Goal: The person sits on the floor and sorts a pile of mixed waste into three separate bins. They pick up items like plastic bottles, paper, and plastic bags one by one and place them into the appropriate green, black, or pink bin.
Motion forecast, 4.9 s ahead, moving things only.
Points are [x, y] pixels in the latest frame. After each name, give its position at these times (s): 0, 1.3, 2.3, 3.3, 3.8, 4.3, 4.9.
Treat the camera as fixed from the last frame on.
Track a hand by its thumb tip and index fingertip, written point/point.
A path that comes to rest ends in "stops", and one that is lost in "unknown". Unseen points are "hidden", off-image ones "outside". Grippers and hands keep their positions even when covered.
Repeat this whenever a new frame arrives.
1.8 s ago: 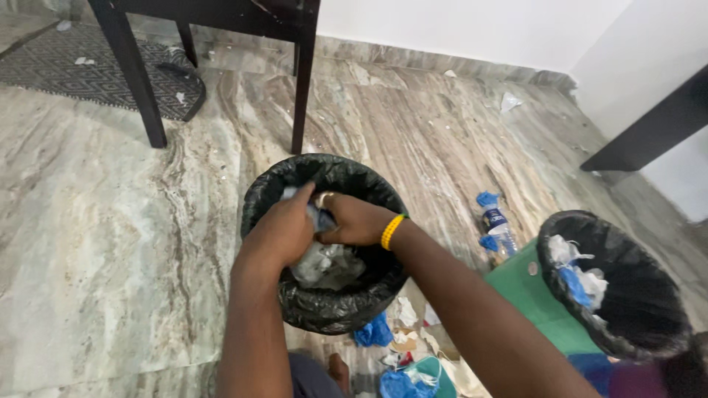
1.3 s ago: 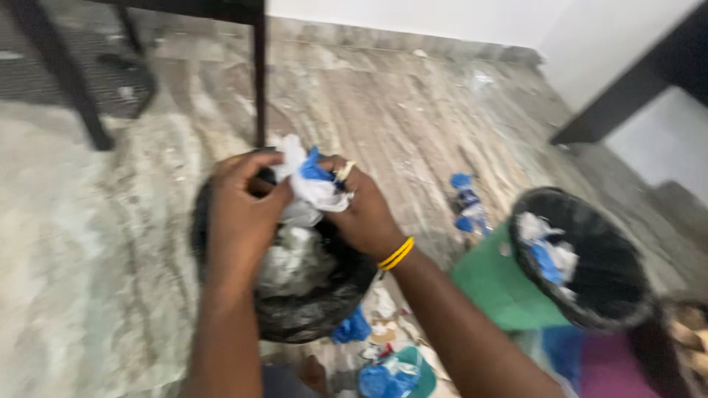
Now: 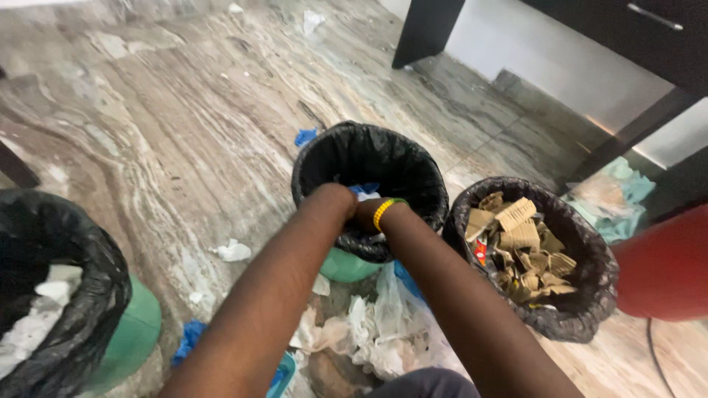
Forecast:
blue and white plastic wad: [364, 192] [347, 202] [347, 202] hidden hidden hidden hidden
teal plastic container: [281, 376] [264, 376] [256, 320] [347, 249] [355, 201] [350, 209] [341, 222]
left hand: [344, 205]/[343, 207] [235, 360]/[236, 346] [274, 333]/[274, 317] [300, 275]/[319, 214] [341, 201]/[340, 194] [351, 208]/[345, 204] [341, 234]/[340, 218]
right hand: [349, 227]/[341, 225] [276, 346]/[274, 336] [266, 362]/[267, 314] [382, 310]/[401, 226] [364, 214]/[356, 192] [356, 231]/[354, 231] [354, 186]/[345, 183]

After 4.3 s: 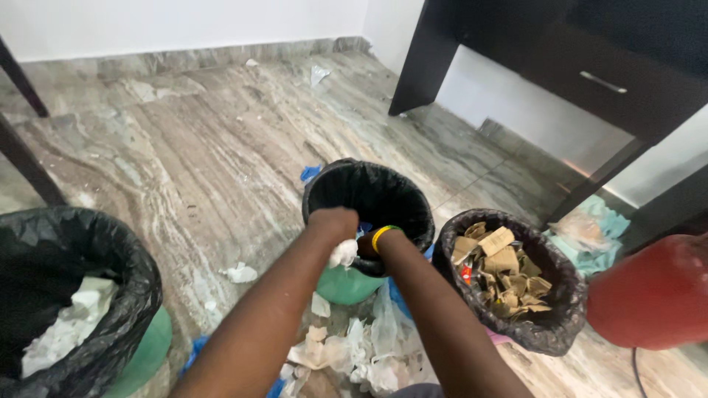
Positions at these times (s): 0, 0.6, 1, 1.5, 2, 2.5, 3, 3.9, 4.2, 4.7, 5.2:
white paper scrap: hidden hidden hidden hidden [306, 311] [303, 316] [282, 309] [130, 284] [13, 291] hidden hidden
left hand: [356, 233]/[351, 230] [347, 252]/[347, 238] [284, 298]/[287, 299] [277, 344]/[279, 339] [288, 321]/[278, 289] [287, 320]/[290, 300] [275, 314]/[273, 311] [107, 291]/[110, 286] [5, 274]/[6, 272] [61, 269]/[59, 257] [258, 348]/[263, 310]
right hand: [360, 256]/[358, 257] [360, 211]/[352, 208] [310, 317]/[296, 307] [324, 327]/[323, 323] [320, 312]/[310, 297] [324, 298]/[312, 299] [340, 321]/[334, 311] [135, 307]/[130, 284] [3, 283]/[11, 274] [66, 268]/[65, 262] [285, 337]/[273, 302]

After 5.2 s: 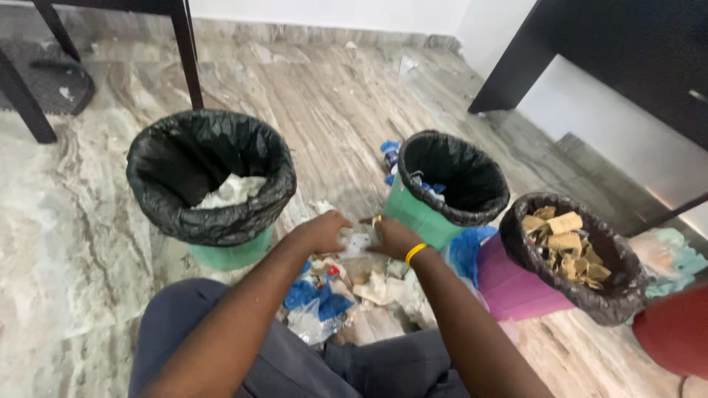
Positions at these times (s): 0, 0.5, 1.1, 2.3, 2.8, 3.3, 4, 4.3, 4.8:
small crumpled blue plastic scrap: [288, 261] [288, 261] [288, 261] hidden hidden hidden [346, 229] [372, 226] [399, 193]
crumpled blue plastic wrapper: [317, 298] [317, 298] [317, 298] [317, 298] [317, 298] [317, 298] [328, 255] [351, 260] [384, 217]
white wrapper with pink print: [356, 242] [356, 242] [350, 255] [380, 235] [378, 241] [378, 240] [374, 232] [381, 238] [415, 198]
left hand: [343, 253]/[351, 228] [305, 288]/[322, 263] [322, 266]/[321, 261] [306, 254]/[292, 244] [311, 285]/[307, 279] [326, 288]/[315, 281] [332, 233]/[335, 227] [362, 242]/[363, 234] [391, 207]/[396, 201]
right hand: [367, 248]/[363, 221] [399, 250]/[393, 248] [361, 259]/[357, 255] [378, 253]/[376, 233] [374, 259]/[370, 255] [376, 256]/[369, 252] [375, 247]/[372, 245] [371, 250]/[372, 248] [406, 215]/[411, 194]

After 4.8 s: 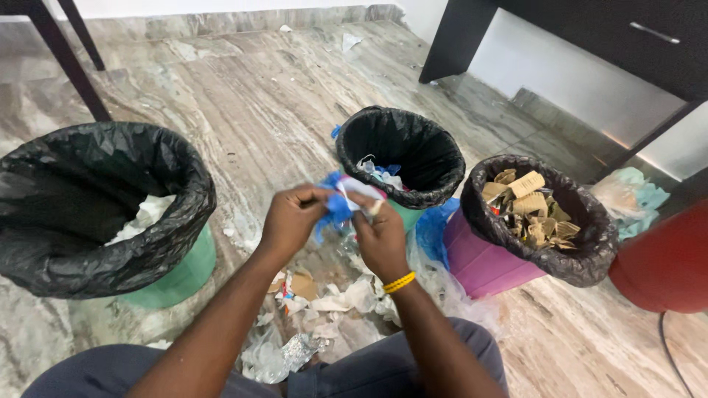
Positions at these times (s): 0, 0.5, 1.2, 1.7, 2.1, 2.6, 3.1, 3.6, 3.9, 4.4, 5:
small crumpled blue plastic scrap: [335, 190] [377, 152] [371, 178] hidden hidden hidden hidden hidden hidden hidden hidden
crumpled blue plastic wrapper: [333, 216] [373, 178] [373, 187] hidden hidden hidden hidden hidden hidden hidden hidden
white wrapper with pink print: [358, 191] [387, 169] hidden hidden hidden hidden hidden hidden hidden hidden hidden
small green bin with black liner: [398, 168] [398, 168] [392, 190] [392, 200] [396, 194] [334, 168] [339, 161] stops
blue plastic bag: [434, 230] [434, 230] [434, 230] [434, 230] [434, 230] [434, 230] [434, 230] [408, 219] [392, 220] [334, 260] [342, 273]
left hand: [331, 207]/[336, 198] [362, 154]/[354, 154] [342, 163]/[341, 146] [338, 179]/[339, 156] [342, 169]/[338, 148] [294, 154]/[283, 152] [296, 178]/[275, 171] [344, 244]/[348, 239] [344, 236]/[340, 222] [329, 242]/[335, 233] [325, 253]/[313, 214]
right hand: [347, 214]/[347, 190] [390, 178]/[391, 166] [381, 177]/[380, 167] [387, 209]/[390, 211] [383, 196]/[384, 198] [379, 147]/[366, 141] [407, 226]/[414, 212] [397, 235]/[402, 233] [389, 241]/[388, 234] [353, 242]/[373, 210] [359, 256]/[364, 243]

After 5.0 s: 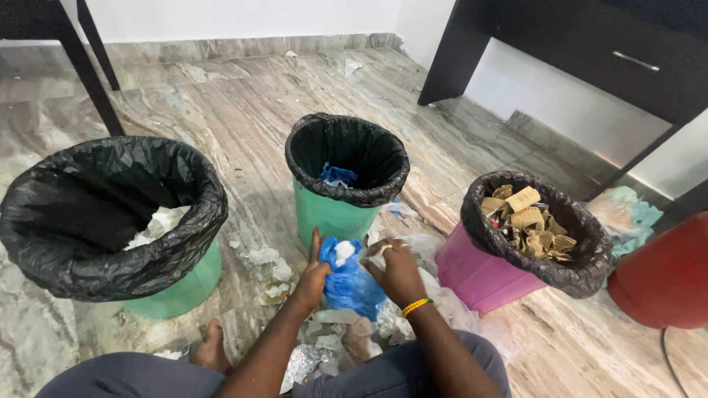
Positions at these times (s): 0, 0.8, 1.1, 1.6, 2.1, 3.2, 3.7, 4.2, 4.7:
small green bin with black liner: [345, 177] [345, 177] [345, 177] [345, 177] [345, 177] [374, 215] [380, 229] [386, 237] [375, 214]
blue plastic bag: [351, 280] [331, 270] [336, 269] [366, 261] [349, 247] [345, 195] [356, 197] [364, 198] [346, 183]
left hand: [330, 267]/[319, 229] [270, 242]/[289, 225] [287, 239]/[297, 232] [365, 288]/[362, 254] [329, 257]/[335, 247] [320, 219]/[311, 201] [324, 218]/[319, 194] [332, 215]/[334, 188] [323, 211]/[307, 178]
right hand: [364, 270]/[368, 257] [389, 258]/[388, 250] [348, 290]/[358, 232] [370, 260]/[369, 255] [339, 280]/[335, 256] [382, 213]/[373, 203] [340, 227]/[348, 217] [340, 223]/[368, 212] [341, 223]/[354, 210]

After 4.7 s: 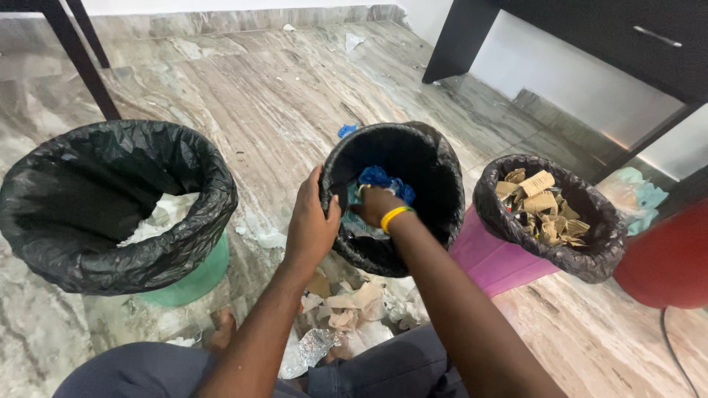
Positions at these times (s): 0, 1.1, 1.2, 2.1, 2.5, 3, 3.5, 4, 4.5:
small green bin with black liner: [392, 200] [359, 184] [359, 187] [348, 167] stops
translucent white plastic piece: hidden hidden hidden hidden [370, 269] [380, 251] [358, 252] [371, 244] [366, 237]
left hand: [335, 197]/[318, 162] [300, 178]/[299, 174] [296, 177]/[298, 174] [291, 195]/[294, 191] [359, 300]/[359, 287] [369, 251]/[353, 233] [345, 242]/[349, 239] [363, 250]/[362, 238] [362, 238]/[363, 233]
right hand: [350, 207]/[362, 195] [427, 170]/[421, 168] [432, 174]/[422, 166] [412, 190]/[405, 184] [375, 267]/[372, 252] [390, 232]/[380, 227] [356, 265]/[353, 242] [375, 243]/[373, 235] [366, 245]/[364, 222]

